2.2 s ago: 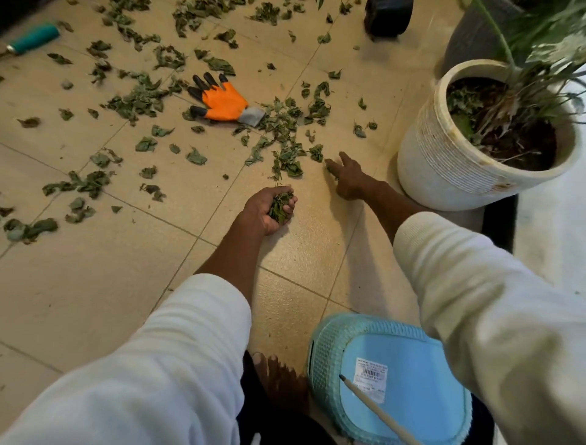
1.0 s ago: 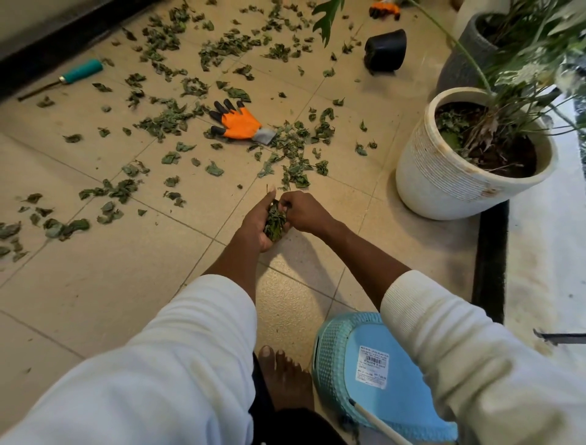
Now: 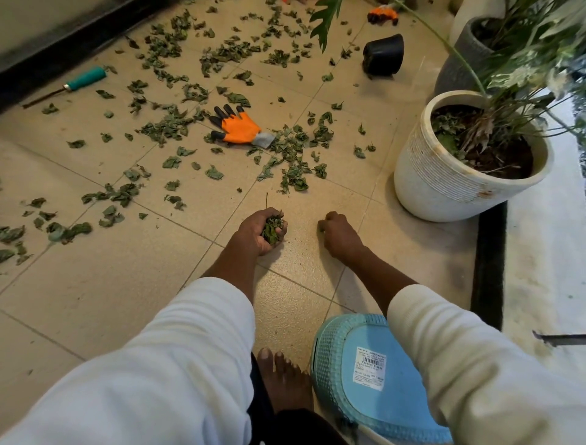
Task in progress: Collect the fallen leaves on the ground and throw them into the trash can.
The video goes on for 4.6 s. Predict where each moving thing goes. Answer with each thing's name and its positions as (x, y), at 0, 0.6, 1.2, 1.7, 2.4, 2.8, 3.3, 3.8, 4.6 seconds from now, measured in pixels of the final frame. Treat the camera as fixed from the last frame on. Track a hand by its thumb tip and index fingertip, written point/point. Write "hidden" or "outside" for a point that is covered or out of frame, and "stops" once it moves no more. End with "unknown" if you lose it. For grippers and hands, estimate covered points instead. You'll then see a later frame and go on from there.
bunch of green leaves: (272, 229) (263, 229) (249, 229) (248, 230) (256, 225) (258, 209) (247, 215) (240, 224) (241, 218)
left hand: (281, 216)/(282, 218) (272, 215)/(277, 216) (257, 216)/(258, 220) (257, 217)/(257, 221) (270, 212)/(272, 213) (266, 195)/(269, 195) (254, 202)/(254, 201) (250, 210)/(248, 212) (244, 195)/(254, 200)
right hand: (328, 234)/(322, 232) (280, 220)/(278, 219) (283, 226)/(286, 226) (291, 225)/(285, 227) (271, 216)/(270, 217) (291, 181)/(319, 150) (281, 200)/(275, 198) (287, 215)/(283, 215) (257, 204)/(249, 206)

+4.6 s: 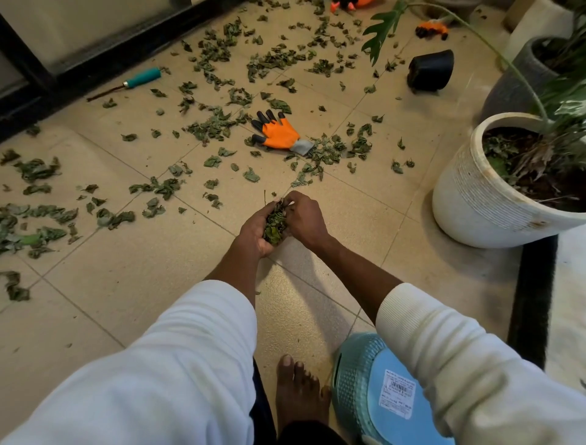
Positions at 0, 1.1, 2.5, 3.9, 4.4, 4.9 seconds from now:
bunch of green leaves: (276, 223) (258, 229) (246, 225) outside outside outside
left hand: (281, 200)/(290, 206) (262, 215)/(263, 220) (252, 213)/(251, 216) outside outside outside
right hand: (293, 211)/(285, 212) (291, 241)/(289, 236) (289, 227)/(290, 228) outside outside outside

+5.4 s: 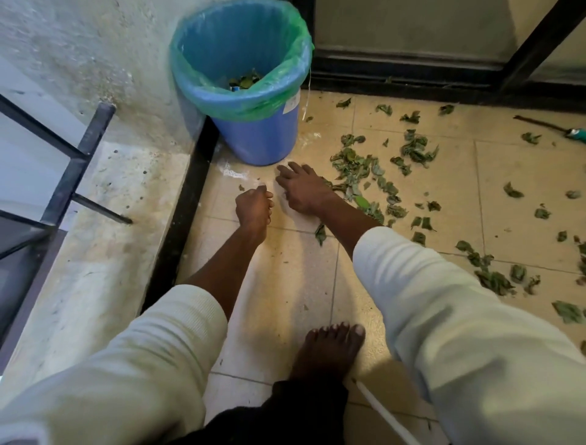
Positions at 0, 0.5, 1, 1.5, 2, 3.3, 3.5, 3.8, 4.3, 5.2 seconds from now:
bunch of green leaves: (357, 204) (357, 204) (339, 213) (312, 216) (306, 217) (305, 216) (306, 215) (292, 207) (281, 209) (276, 211)
left hand: (263, 187)/(272, 197) (283, 191)/(292, 202) (304, 199)/(311, 208) (308, 196)/(327, 202) (309, 196)/(311, 204) (307, 214)/(316, 201) (308, 213)/(317, 201) (293, 205)/(298, 195) (287, 203)/(288, 198) (280, 203)/(282, 199)
right hand: (288, 195)/(280, 177) (311, 243)/(305, 210) (345, 212)/(337, 205) (322, 216)/(309, 214) (338, 189)/(338, 177) (332, 241)/(357, 195) (317, 241)/(334, 195) (320, 218)/(324, 201) (302, 227)/(307, 207) (304, 224)/(301, 207)

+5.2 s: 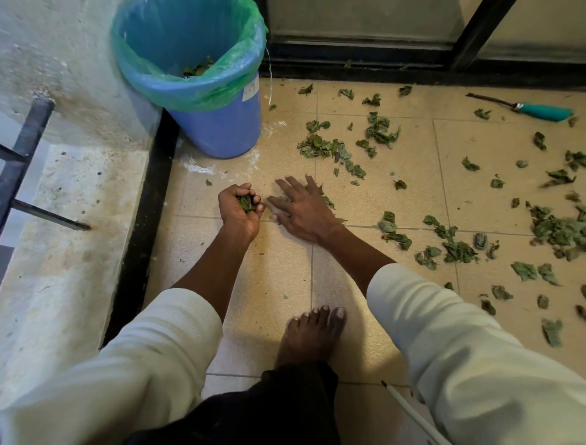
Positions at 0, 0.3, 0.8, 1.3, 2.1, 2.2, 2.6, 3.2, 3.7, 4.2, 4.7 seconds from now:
bunch of green leaves: (246, 203) (254, 202) (276, 203) (272, 204) (301, 208) (296, 204) (294, 197) (293, 196) (276, 205) (271, 210) (289, 211)
left hand: (250, 195)/(251, 190) (258, 194)/(260, 189) (281, 195)/(283, 189) (278, 195)/(279, 192) (302, 187)/(315, 191) (299, 182)/(314, 183) (298, 186)/(308, 186) (300, 186)/(313, 187) (278, 189)/(277, 192) (272, 193)/(273, 198) (292, 195)/(292, 198)
right hand: (276, 214)/(272, 197) (293, 221)/(299, 196) (299, 222)/(306, 198) (308, 208)/(309, 205) (312, 173)/(316, 189) (298, 177)/(301, 198) (292, 183)/(288, 188) (299, 177)/(318, 171) (318, 195)/(347, 186) (301, 222)/(284, 207) (342, 216)/(337, 212)

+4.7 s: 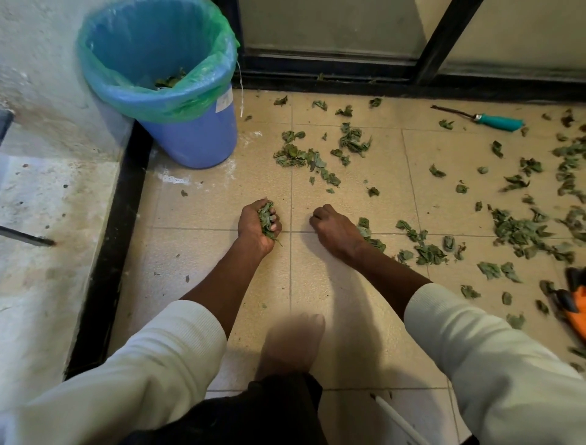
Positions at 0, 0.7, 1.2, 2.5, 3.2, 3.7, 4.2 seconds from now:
bunch of green leaves: (266, 219) (307, 221) (331, 217) (355, 238) (375, 239) (374, 233) (369, 236)
left hand: (269, 203)/(269, 206) (317, 210)/(322, 211) (336, 208)/(338, 206) (361, 222)/(370, 230) (393, 228)/(393, 232) (384, 224)/(384, 227) (380, 226)/(380, 229)

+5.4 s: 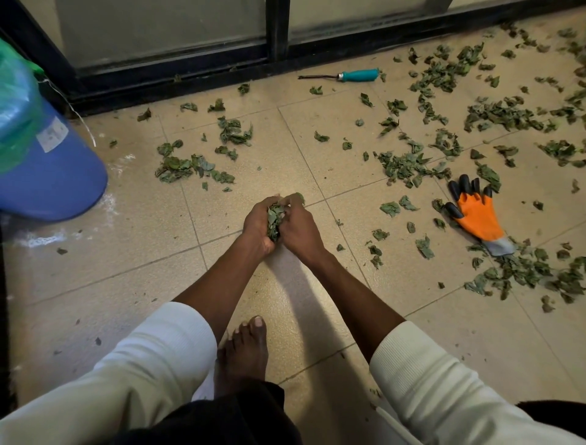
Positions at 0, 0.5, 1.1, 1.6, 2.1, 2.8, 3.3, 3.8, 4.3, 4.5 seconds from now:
bunch of green leaves: (276, 220) (272, 221) (263, 219) (285, 220) (313, 229) (266, 198) outside outside stops
left hand: (282, 198)/(289, 204) (279, 212)/(280, 212) (268, 211)/(271, 211) (294, 213)/(296, 215) (326, 222)/(327, 225) (266, 181)/(272, 181) outside outside (148, 112)/(161, 128) (162, 111)/(173, 125)

